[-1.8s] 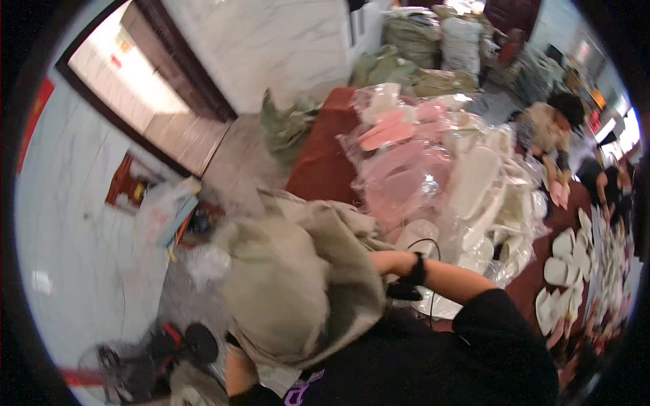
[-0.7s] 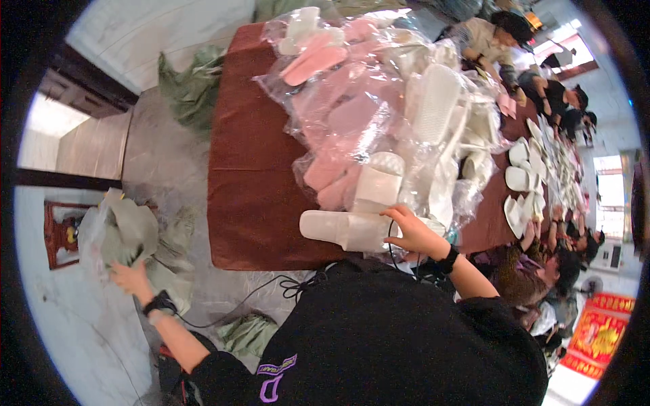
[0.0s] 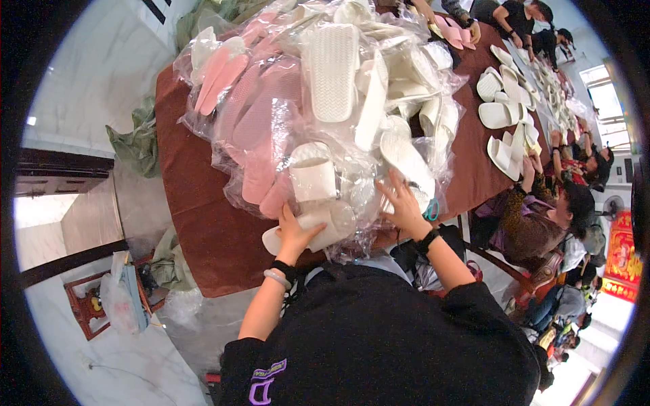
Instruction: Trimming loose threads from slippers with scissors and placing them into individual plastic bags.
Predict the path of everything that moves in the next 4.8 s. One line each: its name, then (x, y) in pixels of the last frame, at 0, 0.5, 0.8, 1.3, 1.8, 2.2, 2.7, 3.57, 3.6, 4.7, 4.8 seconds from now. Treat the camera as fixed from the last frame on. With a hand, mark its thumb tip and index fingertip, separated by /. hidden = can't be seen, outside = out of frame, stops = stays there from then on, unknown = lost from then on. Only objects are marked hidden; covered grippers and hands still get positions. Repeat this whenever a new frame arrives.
clear plastic bag: (325, 188) (319, 162) (316, 112) (170, 252) (220, 228) (213, 228) (207, 230) (184, 273) stops
clear plastic bag: (330, 81) (330, 81) (330, 81) (330, 81) (330, 81) (330, 81) (333, 77) (371, 106) (369, 99) (158, 119) (174, 164)
white slipper: (332, 73) (332, 73) (332, 73) (332, 73) (332, 73) (332, 73) (328, 68) (323, 106) (321, 103) (357, 178) (357, 178)
white slipper: hidden hidden hidden hidden hidden hidden hidden (371, 122) (372, 104) (350, 124) (350, 124)
left hand: (322, 226)/(285, 202) (274, 174)/(253, 162) (233, 147)/(232, 143) (145, 283)/(140, 285) (186, 247)/(173, 250) (250, 242)/(225, 227) (244, 193)/(217, 179) (312, 57)/(305, 54) (309, 57)/(302, 53) (68, 152)/(71, 146) (90, 194)/(93, 192)
right hand: (385, 214)/(380, 181) (379, 173)/(385, 147) (397, 109)/(391, 106) (312, 199)/(303, 177) (353, 225)/(356, 198) (367, 153)/(378, 135) (366, 84)/(375, 71) (419, 92)/(387, 90) (423, 98)/(391, 92) (259, 23)/outside (249, 103)/(231, 57)

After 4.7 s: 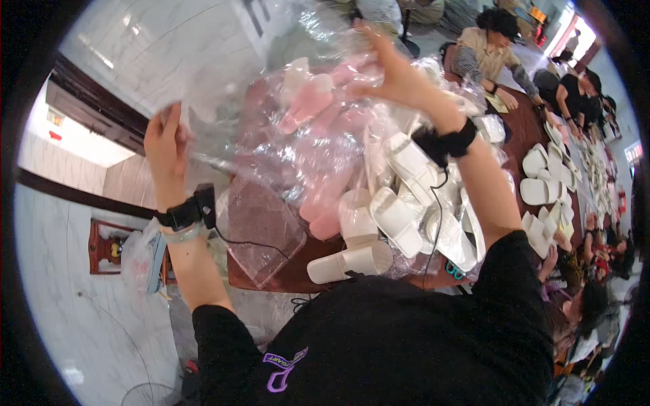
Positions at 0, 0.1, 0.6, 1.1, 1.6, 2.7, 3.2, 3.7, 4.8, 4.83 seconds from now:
clear plastic bag: (274, 122) (264, 159) (246, 226) (259, 221) (251, 207) hidden hidden hidden hidden hidden
clear plastic bag: (424, 177) (424, 177) (424, 177) (382, 155) (411, 92) (251, 227) (254, 225) (250, 220) (223, 236) (223, 236)
clear plastic bag: (341, 147) (341, 147) (341, 147) (341, 147) (341, 147) (341, 147) (341, 147) (379, 119) (421, 42) (415, 24)
white slipper: hidden hidden (381, 164) (379, 165) (402, 114) (328, 191) stops
white slipper: hidden hidden hidden hidden (419, 123) (332, 244) stops
mauve slipper: hidden hidden hidden hidden hidden (336, 140) (336, 140) (378, 113) (372, 147) (368, 145)
mauve slipper: hidden hidden hidden hidden hidden (315, 138) (315, 138) (351, 118) (372, 195) (372, 195)
left hand: (178, 109)/(181, 106) (175, 152)/(176, 152) (232, 241)/(216, 223) (280, 252)/(263, 220) (316, 172)/(286, 130) (219, 225)/(219, 224) (271, 243)/(252, 221) (290, 240)/(270, 214) (353, 164)/(304, 110) (352, 162)/(299, 106)
right hand: (357, 81)/(365, 31) (333, 135)/(328, 96) (289, 227)/(278, 209) (362, 149)/(378, 127) (431, 29)/(425, 36) (272, 236)/(257, 225) (298, 191)/(296, 169) (412, 84)/(411, 86) outside outside

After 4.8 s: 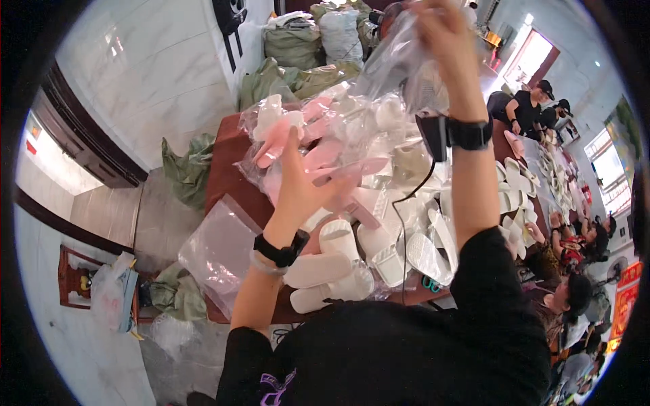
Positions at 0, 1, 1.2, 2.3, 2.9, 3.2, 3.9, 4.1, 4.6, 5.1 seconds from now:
clear plastic bag: (396, 66) (226, 264) (236, 252) (221, 255) (221, 255) (221, 255) (221, 255) hidden hidden hidden
clear plastic bag: hidden (295, 195) (295, 195) (295, 195) (339, 163) (383, 125) (237, 159) (231, 239) (238, 251) (224, 264)
white slipper: (307, 220) (307, 220) (307, 220) (311, 225) (305, 225) (298, 232) stops
mauve slipper: (350, 171) (303, 184) (303, 184) (408, 151) stops
mauve slipper: (361, 211) (361, 211) (361, 211) (422, 177) (400, 204) stops
pink slipper: hidden hidden hidden hidden (337, 151) (368, 132) (332, 174) (321, 187) stops
pink slipper: hidden hidden hidden hidden (351, 183) (390, 167) (313, 209) stops
left hand: (342, 183)/(297, 133) (193, 260)/(182, 260) (241, 267)/(222, 247) (297, 224)/(291, 215) (305, 238)/(296, 223) (318, 219)/(303, 198) (231, 208)/(227, 198) (206, 239)/(208, 237) (192, 243)/(182, 236) (175, 247)/(174, 246)
right hand: (403, 21)/(407, 27) (267, 273)/(250, 263) (270, 264)/(249, 247) (388, 182)/(390, 168) (372, 143)/(375, 145) (401, 99)/(407, 92) (264, 173)/(254, 143) (255, 247)/(236, 228) unknown

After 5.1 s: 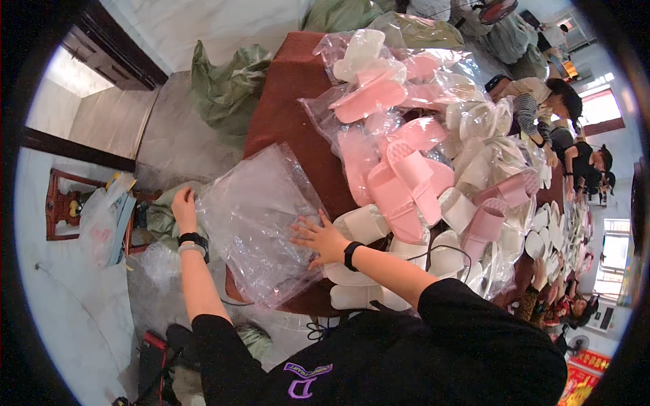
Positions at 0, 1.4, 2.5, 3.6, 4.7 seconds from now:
clear plastic bag: (262, 223) (270, 215) (378, 344) hidden hidden
clear plastic bag: hidden (539, 217) (603, 290) (270, 197) (314, 232)
left hand: (199, 190)/(197, 186) (252, 238)/(219, 229) (495, 283)/(514, 196) (257, 215)/(231, 206) (388, 257)/(387, 226)
right hand: (314, 268)/(294, 239) (524, 222)/(539, 213) (620, 307)/(613, 294) (368, 265)/(359, 242) (551, 269)/(548, 268)

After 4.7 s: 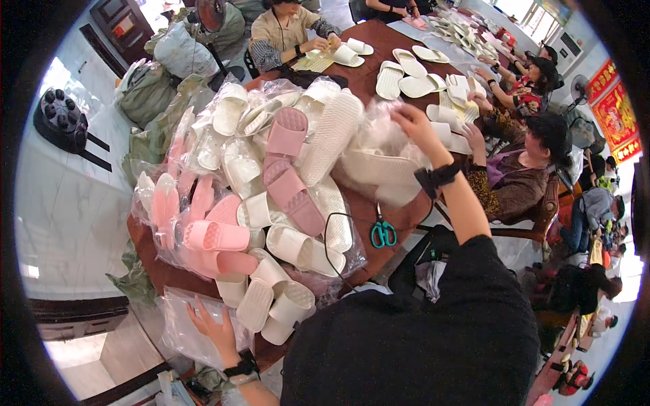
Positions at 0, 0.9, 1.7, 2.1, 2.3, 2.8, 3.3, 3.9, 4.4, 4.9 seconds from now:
clear plastic bag: (203, 327) (190, 336) (190, 336) (190, 336) hidden hidden hidden hidden hidden hidden
clear plastic bag: (384, 152) (239, 235) (174, 294) (122, 287) (153, 314) (215, 325) (200, 328) (204, 330) (210, 332) (179, 357)
clear plastic bag: hidden (281, 255) (202, 204) (215, 208) (207, 218) (202, 242) (223, 234) (260, 244) (150, 267) (116, 371)
white slipper: (381, 167) (249, 229) (216, 289) (201, 311) (231, 302) stops
white slipper: (391, 185) (244, 207) (198, 255) (199, 273) (239, 279) stops
white slipper: hidden hidden (244, 180) (255, 181) (253, 185) (269, 190) (256, 215) (259, 232) (220, 192) (227, 185)
white slipper: hidden hidden (237, 164) (246, 171) (241, 176) (253, 186) (277, 175) (283, 217) (254, 190) (217, 214)
left hand: (224, 308)/(195, 300) (228, 275)/(225, 269) (137, 276)/(135, 268) (69, 333)/(68, 323) (141, 352)/(140, 348) (178, 339)/(173, 334) (236, 329)/(213, 316) (223, 347)/(204, 355) (234, 352)/(221, 365) (221, 365)/(184, 363)
right hand: (391, 119)/(392, 119) (312, 213)/(299, 207) (252, 154)/(245, 149) (257, 163)/(251, 158) (252, 168)/(248, 162) (255, 201)/(252, 196) (280, 165)/(275, 171) (240, 194)/(238, 184) (165, 124)/(163, 121) (128, 343)/(134, 340)

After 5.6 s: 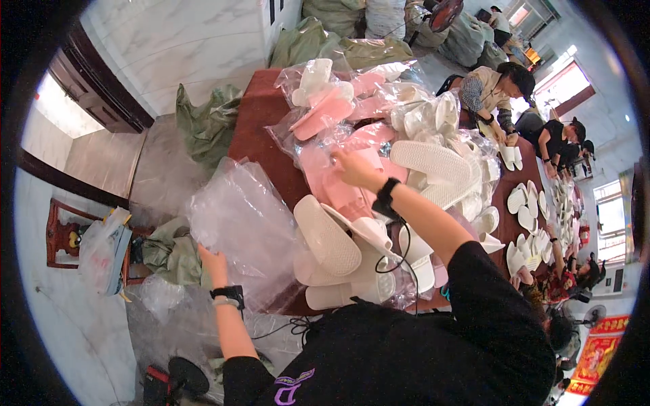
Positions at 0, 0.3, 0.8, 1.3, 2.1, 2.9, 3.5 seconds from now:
clear plastic bag: (244, 231) (254, 219) (254, 223) (284, 246) (284, 246) (284, 246) hidden
clear plastic bag: (361, 140) (355, 125) (394, 120) (493, 132) (515, 178) (289, 91) (244, 230)
pink slipper: (368, 137) (378, 132) (405, 119) (474, 179) hidden (444, 239) (444, 239)
pink slipper: hidden hidden (371, 147) (406, 150) (393, 168) stops
left hand: (220, 249)/(204, 236) (275, 243)/(257, 222) (288, 247)/(274, 225) (424, 181)/(425, 176) (536, 143)/(533, 146) (235, 190)/(227, 161) (216, 249)/(206, 251)
right hand: (343, 168)/(340, 156) (353, 123)/(341, 112) (447, 87)/(443, 78) (541, 173)/(539, 168) (503, 244)/(553, 218) (480, 84)/(441, 75) (412, 265)/(408, 263)

